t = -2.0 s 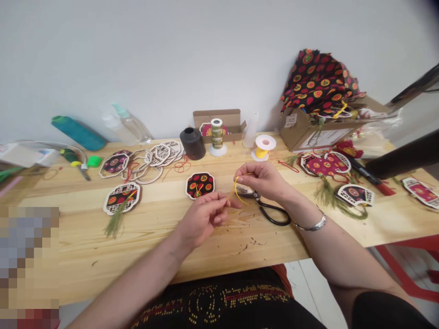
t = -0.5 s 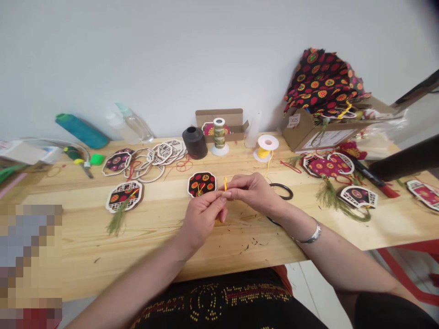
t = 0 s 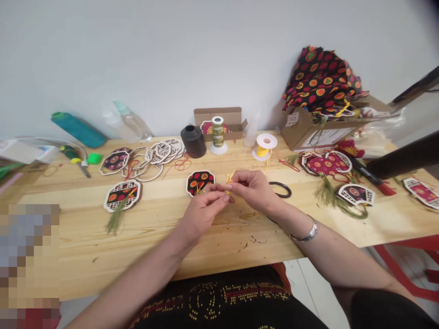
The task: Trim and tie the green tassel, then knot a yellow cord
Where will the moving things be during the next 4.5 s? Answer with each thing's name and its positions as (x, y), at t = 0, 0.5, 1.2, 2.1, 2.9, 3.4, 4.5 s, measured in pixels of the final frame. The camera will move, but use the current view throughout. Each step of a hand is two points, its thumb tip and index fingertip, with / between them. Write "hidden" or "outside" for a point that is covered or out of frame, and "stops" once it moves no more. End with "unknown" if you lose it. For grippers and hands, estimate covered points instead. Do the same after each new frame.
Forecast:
yellow cord: (228, 183) (234, 190) (236, 187) (234, 202) (219, 222) (222, 208) (226, 212)
left hand: (230, 197)/(235, 200) (235, 204)/(236, 210) (236, 205)/(235, 211) (229, 194)/(239, 197) (231, 194)/(234, 199) (229, 196)/(233, 199) (232, 200)/(236, 204)
right hand: (222, 186)/(234, 192) (238, 165)/(246, 172) (243, 162)/(250, 170) (233, 197)/(243, 198) (223, 188)/(232, 196) (228, 175)/(233, 190) (228, 180)/(234, 185)

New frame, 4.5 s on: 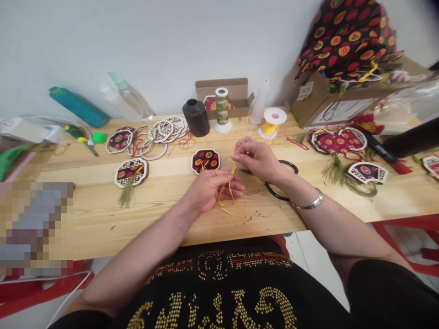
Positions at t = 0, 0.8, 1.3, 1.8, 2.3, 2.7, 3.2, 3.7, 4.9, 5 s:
yellow cord: (230, 187) (230, 183) (229, 183) (229, 184) (228, 180) (228, 179) (230, 173) (228, 179) (236, 165) (236, 165)
right hand: (233, 156)/(239, 162) (235, 152)/(231, 157) (237, 156)/(236, 163) (237, 152)/(237, 156) (237, 164)/(232, 157) (231, 161)/(236, 166) (237, 148)/(242, 154) (241, 147)/(240, 146) (236, 148)/(243, 157) (236, 147)/(243, 156)

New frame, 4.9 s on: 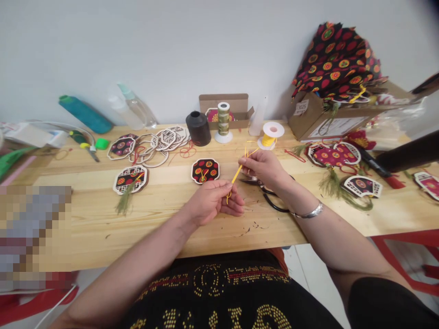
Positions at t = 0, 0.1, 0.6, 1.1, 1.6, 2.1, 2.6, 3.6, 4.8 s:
yellow cord: (236, 175) (236, 175) (239, 172) (242, 170) (243, 170) (245, 167) (241, 166) (236, 168) (236, 173)
left hand: (234, 185)/(236, 192) (234, 185)/(237, 192) (235, 187)/(239, 193) (237, 190)/(242, 187) (236, 193)/(244, 188) (237, 193)/(244, 189) (225, 173)/(232, 170) (235, 179)/(238, 182) (234, 181)/(236, 188)
right hand: (236, 159)/(243, 168) (237, 158)/(242, 167) (242, 154)/(244, 164) (243, 153)/(246, 164) (244, 153)/(246, 163) (242, 154)/(246, 164) (233, 176)/(237, 181) (228, 173)/(234, 179) (239, 156)/(243, 163)

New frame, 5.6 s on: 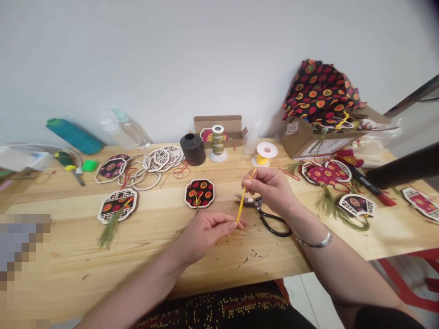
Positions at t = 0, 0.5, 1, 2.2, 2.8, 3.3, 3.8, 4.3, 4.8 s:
yellow cord: (241, 203) (237, 207) (219, 242) (214, 239) (212, 238) (214, 235) (216, 235) stops
black scissors: (265, 212) (265, 212) (265, 212) (264, 210) (262, 219) (271, 232) (257, 236) (248, 225) (253, 216)
left hand: (239, 226)/(246, 227) (227, 210)/(239, 207) (232, 207)/(235, 207) (224, 202)/(226, 204) (220, 199)/(223, 200) (221, 203)/(225, 200) (221, 203)/(226, 201) (223, 206)/(229, 209) (223, 206)/(230, 208)
right hand: (241, 182)/(247, 189) (232, 211)/(233, 213) (225, 204)/(232, 208) (284, 220)/(270, 204) (269, 230)/(264, 219) (281, 238)/(258, 245) (258, 225)/(249, 251) (249, 217)/(243, 242) (255, 205)/(250, 233)

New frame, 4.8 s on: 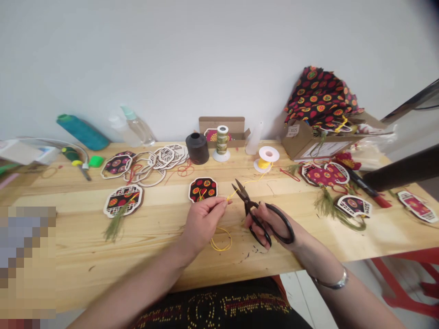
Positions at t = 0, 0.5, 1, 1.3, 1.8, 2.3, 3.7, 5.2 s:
black scissors: (257, 211) (258, 209) (259, 210) (280, 205) (291, 192) stops
left hand: (227, 203)/(233, 205) (228, 204)/(234, 204) (228, 203)/(233, 203) (225, 199)/(229, 199) (231, 203)/(234, 204) (234, 194)/(236, 196) (227, 196)/(233, 194) (227, 195)/(232, 193)
right hand: (258, 201)/(252, 228) (261, 199)/(251, 224) (257, 205)/(258, 226) (281, 209)/(287, 209) (251, 190)/(232, 175) (241, 189)/(241, 192) (235, 196)/(232, 200) (234, 192)/(232, 199)

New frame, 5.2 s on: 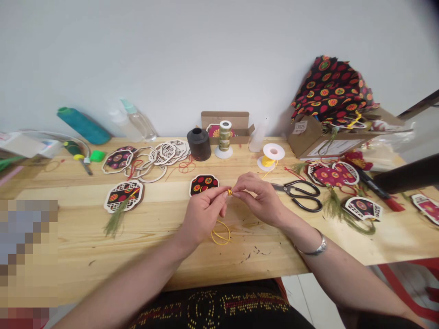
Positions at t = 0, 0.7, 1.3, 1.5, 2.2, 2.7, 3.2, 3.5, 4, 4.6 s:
left hand: (229, 193)/(234, 192) (226, 190)/(227, 194) (230, 190)/(227, 193) (231, 190)/(228, 194) (231, 195)/(233, 195) (231, 197)/(235, 198) (231, 197)/(236, 199) (231, 196)/(236, 197) (230, 195)/(233, 201) (228, 195)/(230, 202)
right hand: (236, 191)/(233, 198) (235, 193)/(234, 198) (234, 191)/(233, 194) (234, 191)/(231, 194) (232, 196)/(230, 199) (230, 201)/(233, 193) (232, 199)/(233, 193) (232, 198)/(233, 193) (231, 198)/(233, 194) (234, 193)/(233, 193)

